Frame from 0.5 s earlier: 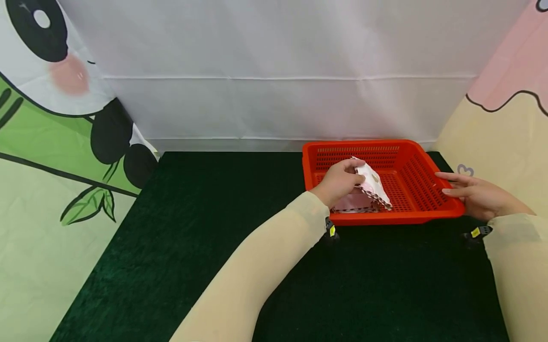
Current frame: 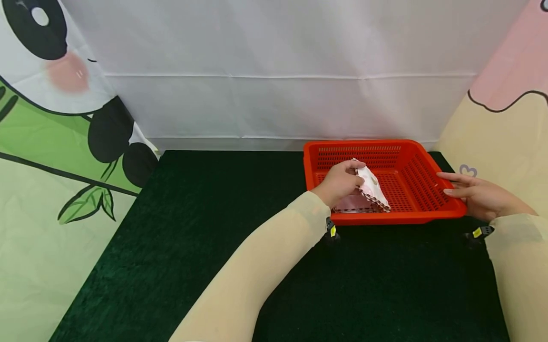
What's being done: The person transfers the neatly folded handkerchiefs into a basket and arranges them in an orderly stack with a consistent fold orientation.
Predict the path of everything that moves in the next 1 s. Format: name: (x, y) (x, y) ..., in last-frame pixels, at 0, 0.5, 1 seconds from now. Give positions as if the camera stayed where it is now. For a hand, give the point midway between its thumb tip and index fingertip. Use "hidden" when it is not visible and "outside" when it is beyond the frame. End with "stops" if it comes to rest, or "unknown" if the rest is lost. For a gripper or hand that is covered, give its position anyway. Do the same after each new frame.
white folded handkerchief with checkered trim: (370, 186) (366, 183) (361, 178)
left hand: (357, 172) (346, 163) (350, 157)
right hand: (431, 182) (428, 175) (432, 164)

